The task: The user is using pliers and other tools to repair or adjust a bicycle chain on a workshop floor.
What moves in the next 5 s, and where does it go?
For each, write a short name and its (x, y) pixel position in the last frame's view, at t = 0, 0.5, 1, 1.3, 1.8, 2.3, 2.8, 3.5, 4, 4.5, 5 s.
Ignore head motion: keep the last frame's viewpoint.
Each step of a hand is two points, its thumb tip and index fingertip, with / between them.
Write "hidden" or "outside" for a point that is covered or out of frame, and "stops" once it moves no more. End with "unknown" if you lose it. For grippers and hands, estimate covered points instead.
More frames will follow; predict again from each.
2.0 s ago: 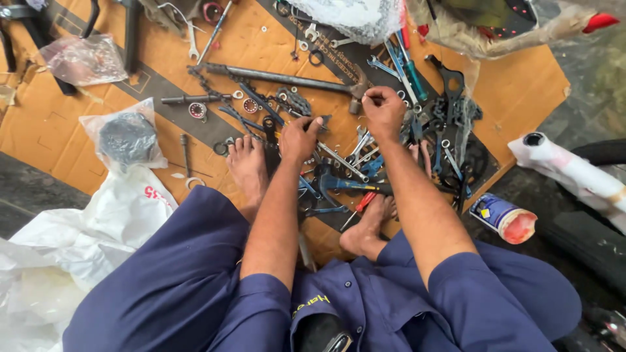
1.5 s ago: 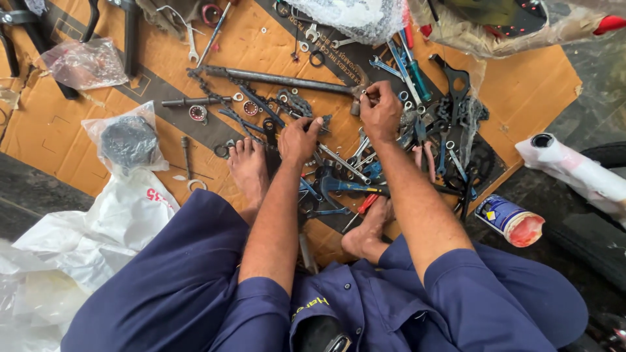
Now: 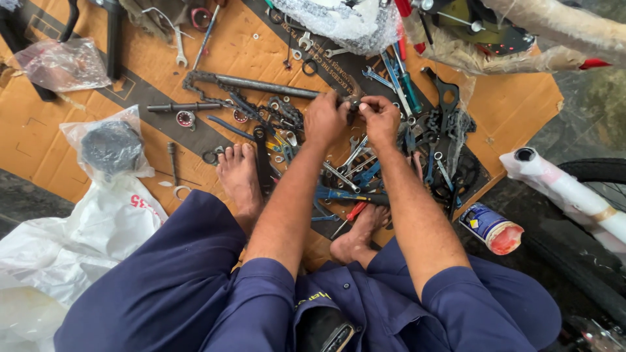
left hand: (349, 105)/(340, 101) (350, 103)/(353, 95) (362, 105)/(367, 95) (366, 99)/(367, 94) (380, 92)/(383, 87) (323, 121)/(327, 115) (346, 97)/(351, 88) unknown
right hand: (362, 106)/(363, 99) (360, 99)/(360, 94) (385, 125)/(394, 108) (440, 143)/(449, 127) (575, 51)/(588, 36) outside outside outside outside outside (530, 107)/(542, 78)

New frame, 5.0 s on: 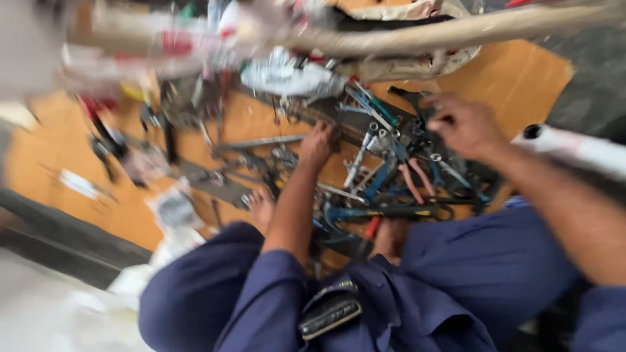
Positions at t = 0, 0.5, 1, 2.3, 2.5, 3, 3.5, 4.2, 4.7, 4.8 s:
blue claw hammer: (370, 212) (370, 212) (370, 212) (370, 212) (418, 220) (388, 180) (381, 149) (345, 156) (324, 171) (329, 182)
small curved black bicycle part: hidden (331, 147) (314, 148) (318, 153) hidden hidden hidden hidden hidden hidden
left hand: (329, 138)/(335, 125) (338, 142)/(342, 133) (336, 142)/(341, 134) (341, 144)/(342, 142) (341, 143)/(340, 141) (337, 145)/(338, 141) (337, 145)/(338, 141) (337, 144)/(340, 140) (341, 144)/(341, 138) (342, 134)/(337, 132)
right hand: (431, 127)/(431, 100) (349, 142)/(351, 137) (339, 142)/(339, 137) (346, 156)/(342, 150) (363, 213)/(358, 205) (360, 202)/(371, 187) (354, 163)/(361, 150) (355, 163)/(363, 148) (362, 168)/(366, 152) (372, 166)/(375, 150)

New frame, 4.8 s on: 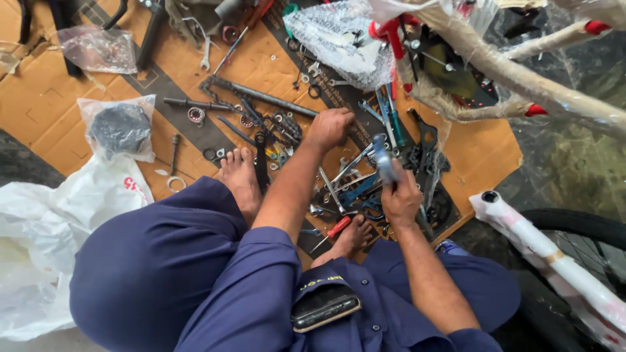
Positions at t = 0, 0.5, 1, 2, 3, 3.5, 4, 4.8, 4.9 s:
blue claw hammer: (388, 170) (377, 199) (391, 220) stops
pink-handled pliers: (398, 189) (398, 189) (398, 189) (405, 166) (353, 212) (348, 215) (345, 188) (333, 161) (328, 165)
thin metal pin: hidden hidden hidden (350, 122) (346, 105) hidden hidden hidden hidden
left hand: (352, 124)/(348, 120) (350, 108)/(348, 106) (363, 143)/(356, 139) (344, 125)/(343, 115) (336, 113)/(341, 102) (338, 117)/(338, 109) (339, 130)/(340, 123) (317, 123)/(312, 124) (314, 122)/(307, 121)
right hand: (387, 167)/(396, 154) (362, 187)/(358, 173) (348, 192)/(352, 184) (389, 156)/(400, 152) (344, 180)/(334, 159) (344, 177)/(332, 156) (331, 171)/(334, 155) (320, 175)/(332, 146) (311, 178)/(314, 172)

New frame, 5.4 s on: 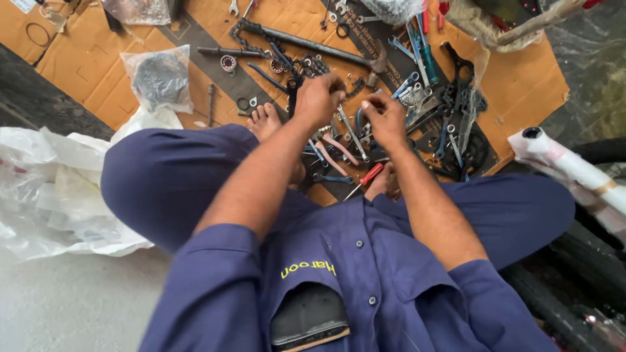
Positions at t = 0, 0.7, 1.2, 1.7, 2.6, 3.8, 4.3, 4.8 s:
small curved black bicycle part: (356, 88) (329, 57) (327, 50) hidden hidden (355, 52) (351, 51) (351, 44)
left hand: (341, 92)/(338, 84) (340, 83)/(340, 75) (344, 88)/(347, 84) (346, 66)/(345, 58) (362, 76)/(369, 70) (363, 83)/(364, 75) (362, 82)/(363, 74) (364, 84)/(367, 82)
right hand: (362, 104)/(364, 99) (371, 105)/(378, 102) (353, 96)/(353, 95) (348, 103)/(352, 98) (376, 108)/(376, 107) (378, 91)/(379, 91) stops

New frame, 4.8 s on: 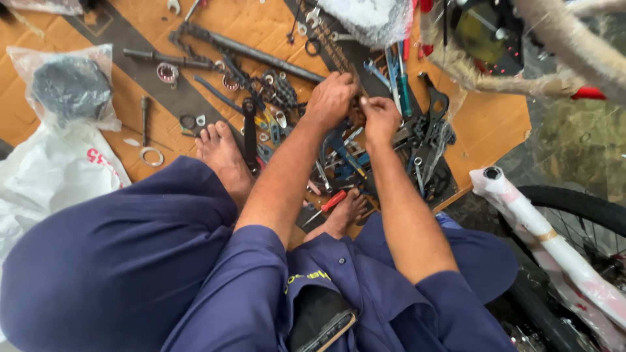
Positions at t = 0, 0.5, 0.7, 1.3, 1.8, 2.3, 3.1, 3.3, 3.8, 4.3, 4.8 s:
blue claw hammer: (346, 156) (346, 156) (346, 156) (346, 156) (343, 152) (372, 137) (392, 140) (391, 130) (396, 129) stops
right hand: (364, 100)/(366, 101) (368, 100)/(370, 95) (364, 97)/(368, 93) (359, 101)/(359, 98) (340, 149)/(359, 137) (369, 156)/(379, 143) (379, 145)/(391, 129) (378, 141)/(392, 127) (386, 138)/(400, 125) (381, 143)/(390, 128) (388, 144)/(398, 133)

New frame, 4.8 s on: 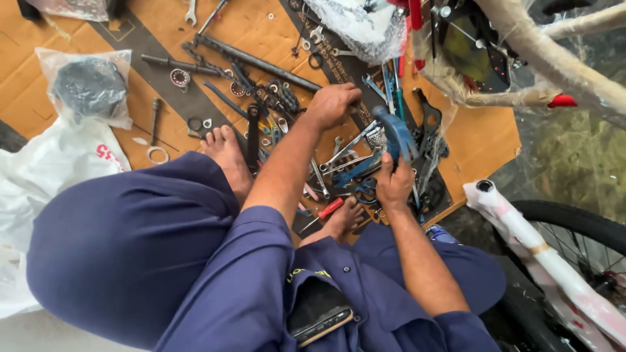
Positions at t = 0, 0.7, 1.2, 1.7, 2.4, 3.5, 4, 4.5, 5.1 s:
blue claw hammer: (395, 142) (352, 154) (350, 156) (350, 156) (353, 156) (366, 143) (347, 177) (352, 199) (352, 199)
small curved black bicycle part: hidden hidden (354, 110) (353, 109) hidden hidden (337, 107) (340, 155) (359, 148)
left hand: (355, 112)/(353, 106) (353, 111)/(352, 102) (352, 110)/(354, 104) (352, 106)/(353, 100) (353, 107)/(352, 105) (351, 98)/(346, 93) (339, 88)/(339, 93) (344, 135)/(338, 134) (363, 154)/(361, 145)
right hand: (386, 155)/(396, 145) (358, 150)/(365, 142) (358, 114)/(363, 106) (359, 111)/(361, 107) (351, 167)/(364, 150) (370, 158)/(379, 150) (340, 172)/(340, 157) (347, 157)/(346, 149) (373, 143)/(384, 142)

